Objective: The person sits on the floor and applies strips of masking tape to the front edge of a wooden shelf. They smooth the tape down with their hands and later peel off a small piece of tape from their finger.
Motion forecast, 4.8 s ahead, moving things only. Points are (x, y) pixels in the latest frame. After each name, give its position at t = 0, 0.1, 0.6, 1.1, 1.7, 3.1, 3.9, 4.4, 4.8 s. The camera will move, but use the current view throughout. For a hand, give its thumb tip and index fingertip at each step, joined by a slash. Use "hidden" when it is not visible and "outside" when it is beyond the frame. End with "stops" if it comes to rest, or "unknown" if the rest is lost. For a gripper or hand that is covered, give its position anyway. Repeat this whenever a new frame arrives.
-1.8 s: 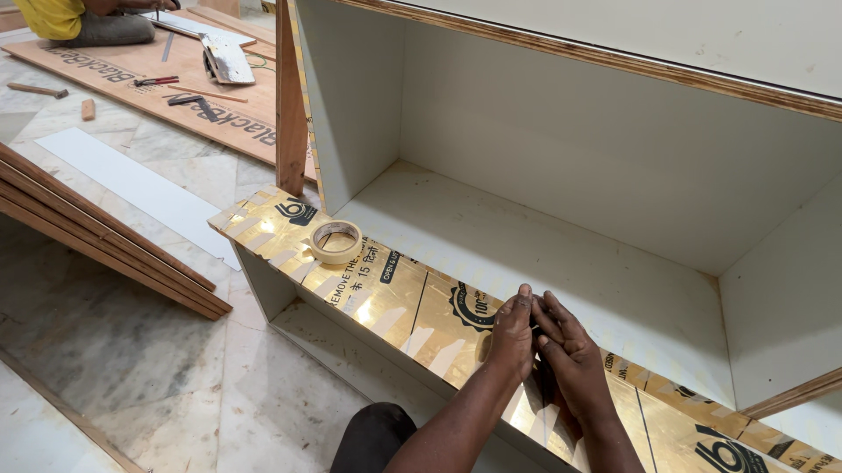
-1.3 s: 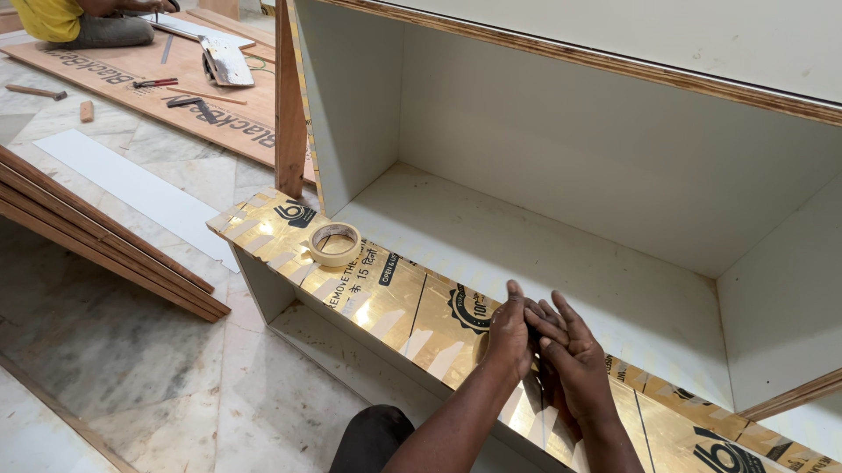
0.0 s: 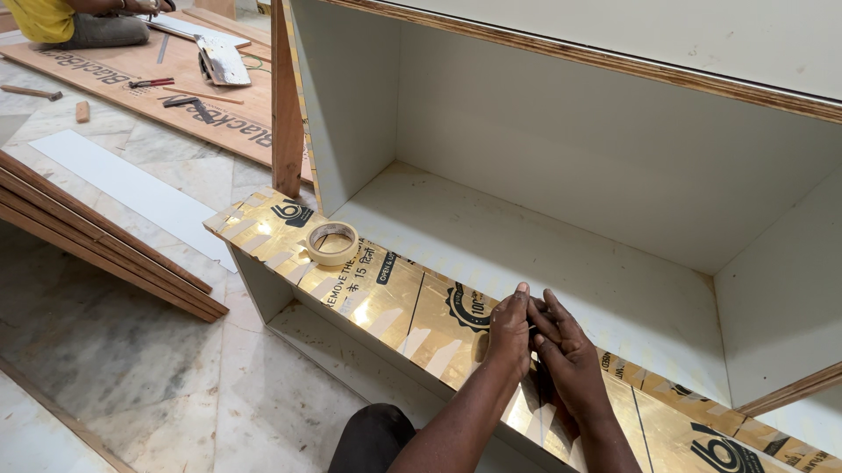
left hand: (519, 284)/(535, 297) (518, 282)/(534, 300) (536, 293)/(551, 294) (540, 295)/(550, 297) (520, 285)/(533, 302) (525, 288)/(547, 299) (520, 280)/(536, 303) (558, 309)/(554, 288) (553, 302)/(561, 291)
right hand: (540, 339)/(549, 293) (541, 339)/(550, 293) (552, 333)/(570, 289) (547, 338)/(561, 290) (544, 337)/(551, 293) (546, 335)/(554, 291) (548, 333)/(555, 290) (567, 331)/(558, 295) (543, 349)/(544, 296)

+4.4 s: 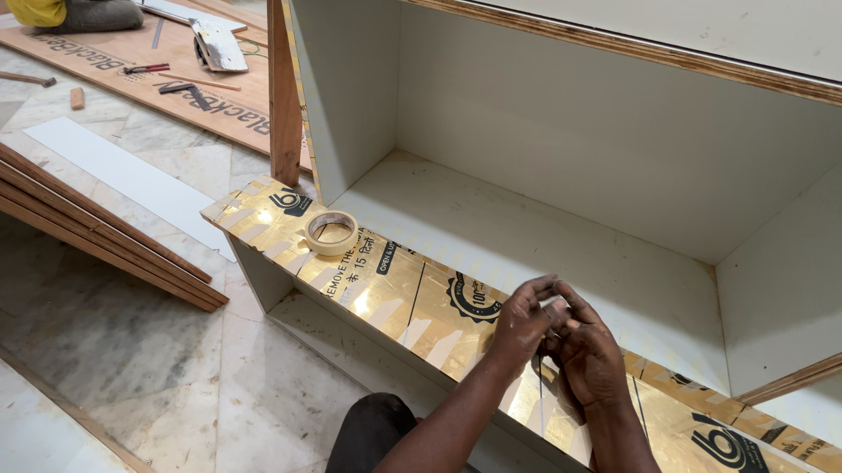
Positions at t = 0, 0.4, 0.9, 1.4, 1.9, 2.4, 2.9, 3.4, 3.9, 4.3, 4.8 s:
left hand: (560, 303)/(556, 282) (555, 296)/(563, 284) (535, 281)/(556, 299) (510, 267)/(534, 301) (540, 282)/(546, 277) (525, 273)/(534, 291) (519, 266)/(538, 295) (555, 280)/(574, 286) (551, 271)/(562, 289) (547, 267)/(553, 289) (541, 269)/(570, 283)
right hand: (569, 325)/(560, 289) (544, 343)/(545, 289) (533, 346)/(543, 288) (527, 346)/(525, 296) (527, 338)/(528, 291) (532, 333)/(529, 295) (538, 329)/(529, 299) (583, 312)/(563, 291) (562, 319)/(551, 291) (555, 323)/(543, 297) (565, 320)/(558, 287)

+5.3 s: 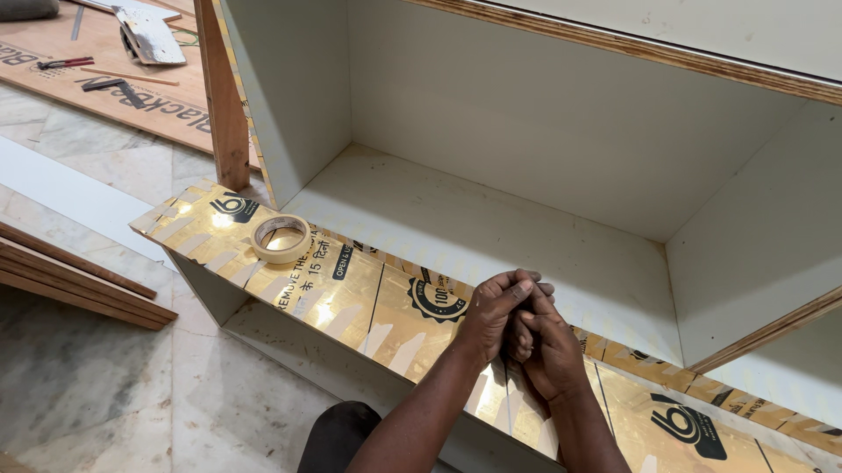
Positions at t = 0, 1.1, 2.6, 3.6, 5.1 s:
left hand: (527, 280)/(536, 278) (494, 259)/(525, 280) (503, 268)/(511, 284) (497, 265)/(501, 277) (530, 279)/(530, 284)
right hand: (526, 316)/(519, 277) (524, 315)/(519, 274) (532, 311)/(518, 283) (508, 312)/(504, 279) (539, 303)/(528, 290)

